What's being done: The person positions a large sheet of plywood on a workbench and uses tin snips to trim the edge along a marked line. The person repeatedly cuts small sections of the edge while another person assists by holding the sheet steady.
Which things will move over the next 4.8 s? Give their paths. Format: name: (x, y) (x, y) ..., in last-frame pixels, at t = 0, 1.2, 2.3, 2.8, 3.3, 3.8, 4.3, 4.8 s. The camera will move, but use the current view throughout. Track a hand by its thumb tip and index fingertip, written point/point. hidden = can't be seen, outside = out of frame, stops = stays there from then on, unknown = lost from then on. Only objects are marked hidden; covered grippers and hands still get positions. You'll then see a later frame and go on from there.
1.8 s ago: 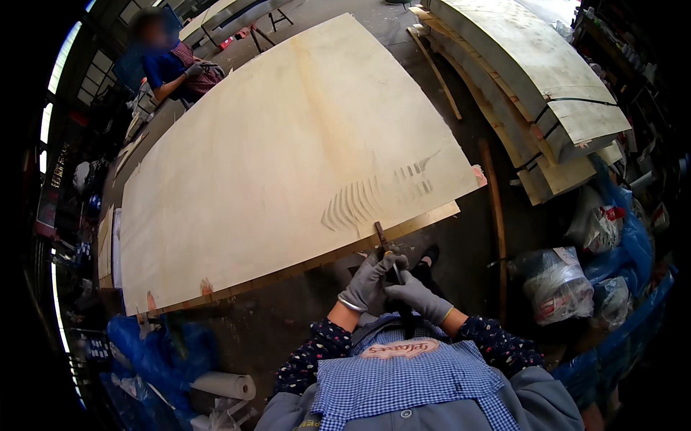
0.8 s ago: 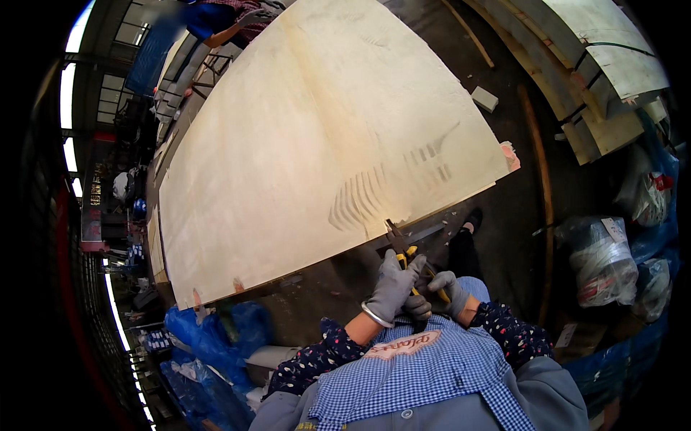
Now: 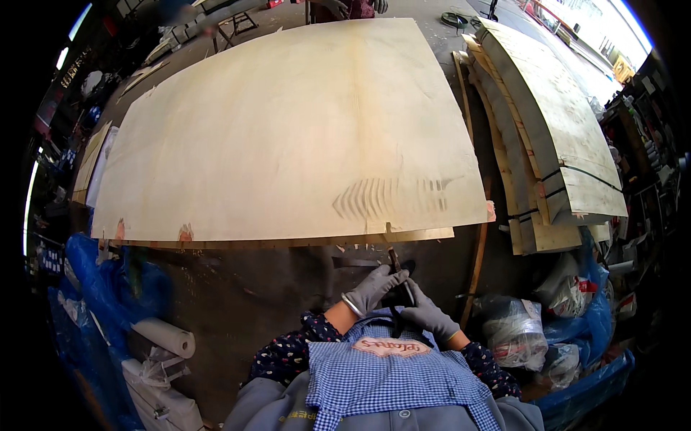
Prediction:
yellow and black handled snips: (397, 273) (398, 254) (408, 251) (396, 245) (422, 283) (393, 274) (390, 272) (387, 245)
left hand: (403, 273)/(408, 271) (403, 255)/(400, 251) (352, 241)/(358, 212) (348, 228)/(360, 206) (355, 224)/(361, 204) (352, 230)/(357, 209) (398, 272)/(404, 277) (396, 247)/(397, 248)
right hand: (402, 311)/(407, 276) (390, 286)/(395, 270) (416, 280)/(428, 262) (414, 275)/(388, 265) (423, 316)/(419, 292) (399, 307)/(394, 275) (393, 305)/(398, 271) (383, 280)/(396, 251)

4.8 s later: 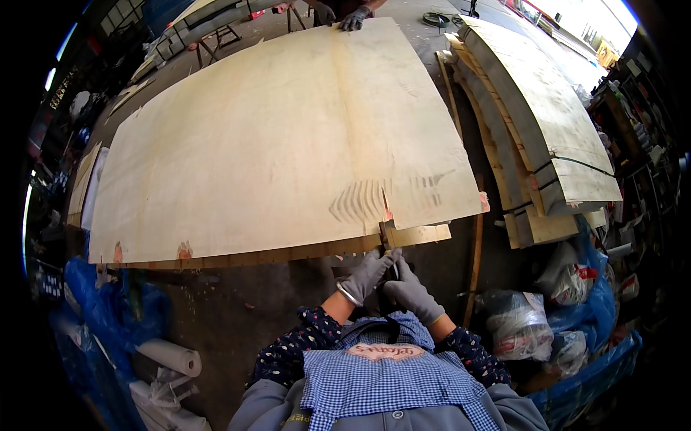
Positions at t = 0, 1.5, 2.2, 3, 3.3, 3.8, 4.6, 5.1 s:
yellow and black handled snips: (388, 251) (383, 254) (394, 272) (395, 248) (397, 274) (393, 259) (390, 246) (393, 274)
left hand: (396, 252)/(397, 253) (400, 254)/(386, 263) (407, 272)/(398, 277) (403, 252)/(398, 251) (406, 276)/(405, 274) (404, 262)/(397, 263) (405, 247)/(397, 250) (405, 274)/(404, 272)
right hand: (386, 286)/(396, 257) (399, 284)/(373, 282) (397, 306)/(398, 279) (392, 282)/(399, 258) (400, 310)/(406, 275) (393, 297)/(401, 263) (402, 278)/(385, 269) (399, 304)/(394, 282)

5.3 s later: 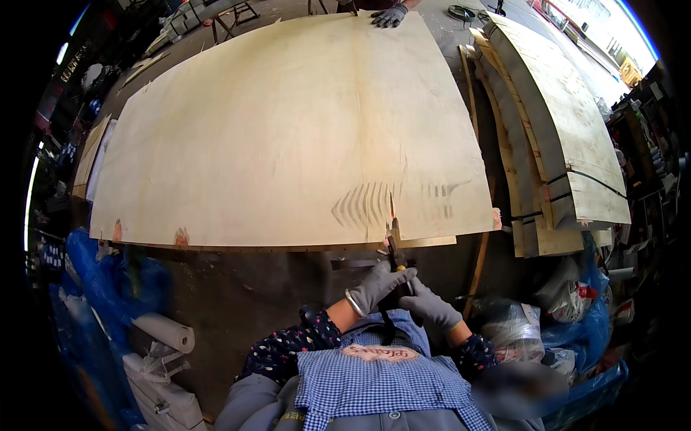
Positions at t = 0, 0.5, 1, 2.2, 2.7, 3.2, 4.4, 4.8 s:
yellow and black handled snips: (397, 265) (399, 250) (396, 250) (395, 253) (395, 249) (390, 252) (398, 286) (418, 306)
left hand: (411, 270)/(411, 270) (408, 253)/(408, 253) (406, 257)/(405, 252) (391, 256)/(397, 255) (397, 252)/(400, 252) (398, 255)/(390, 257) (372, 270)/(371, 261) (397, 276)/(398, 256)
right hand: (400, 302)/(403, 275) (403, 284)/(402, 262) (394, 278)/(396, 260) (394, 288)/(401, 256) (391, 282)/(404, 254) (395, 283)/(382, 264) (398, 306)/(395, 291) (414, 328)/(412, 317)

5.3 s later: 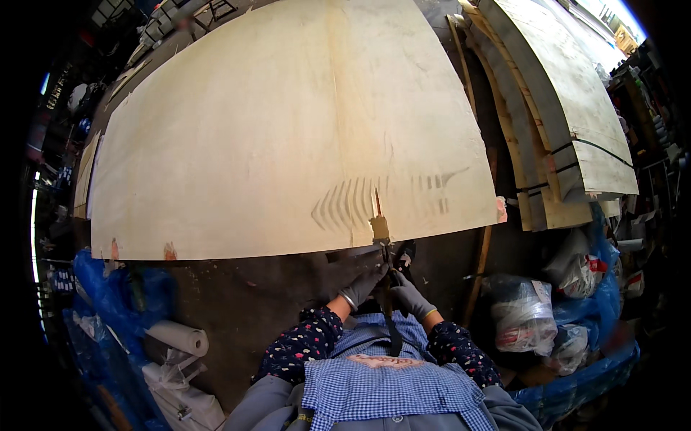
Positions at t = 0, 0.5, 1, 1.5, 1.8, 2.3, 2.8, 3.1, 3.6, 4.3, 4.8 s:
yellow and black handled snips: (390, 269) (379, 261) (381, 253) (382, 261) (378, 264) (398, 258) (390, 271) (394, 270) (389, 284) (388, 269) (385, 257)
left hand: (387, 274)/(388, 267) (387, 259)/(388, 259) (386, 257)/(389, 257) (384, 261)/(392, 264) (392, 263)/(386, 267) (402, 262)/(404, 261) (405, 268)/(405, 271) (410, 279)/(405, 275) (403, 299)/(403, 303) (398, 280)/(395, 284) (396, 268)/(392, 268)
right hand: (388, 291)/(389, 270) (374, 278)/(377, 265) (376, 279)/(384, 269) (379, 289)/(377, 288) (393, 284)/(382, 287) (396, 280)/(410, 277) (403, 297)/(383, 300) (389, 301)/(384, 296) (389, 316)/(389, 301) (382, 293)/(384, 283) (380, 282)/(384, 263)

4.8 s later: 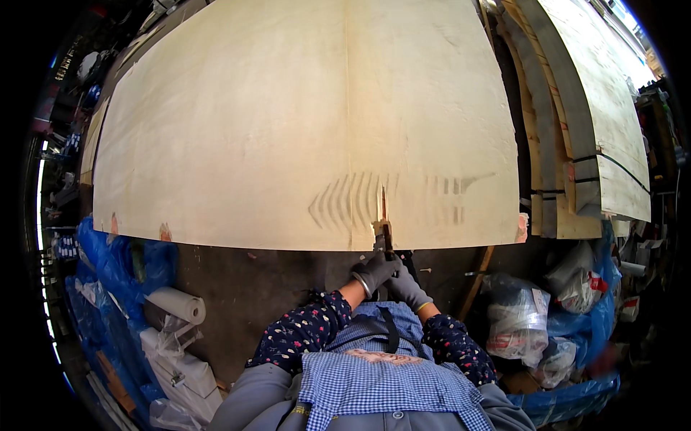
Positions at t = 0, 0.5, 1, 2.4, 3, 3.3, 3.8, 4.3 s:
yellow and black handled snips: (388, 249) (388, 248) (389, 254) (389, 275) (391, 255) (389, 244) (387, 247) (387, 252)
left hand: (398, 262)/(393, 261) (399, 264)/(395, 260) (399, 259)/(400, 256) (400, 282)/(401, 285) (402, 266)/(396, 269) (398, 250)/(398, 250) (391, 256)/(395, 247) (401, 260)/(388, 257)
right hand: (379, 275)/(386, 255) (379, 276)/(386, 259) (381, 281)/(379, 275) (394, 309)/(401, 282) (386, 292)/(390, 272) (380, 277)/(389, 260) (378, 272)/(380, 265) (394, 288)/(380, 284)

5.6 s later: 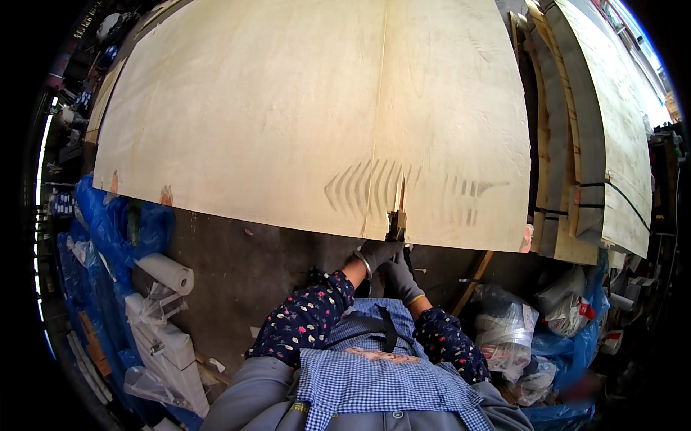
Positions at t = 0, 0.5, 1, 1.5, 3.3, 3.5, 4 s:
yellow and black handled snips: (395, 234) (397, 235) (407, 230) (394, 263) (393, 231) stops
left hand: (401, 243)/(399, 238) (408, 246)/(387, 232) (427, 241)/(427, 235) (368, 245)/(373, 247) (400, 239)/(401, 235) stops
right hand: (380, 259)/(386, 251) (395, 268)/(383, 252) (404, 262)/(419, 246) (401, 288)/(381, 279) (384, 259)/(392, 243) (382, 255)/(392, 241) (380, 259)/(380, 252)

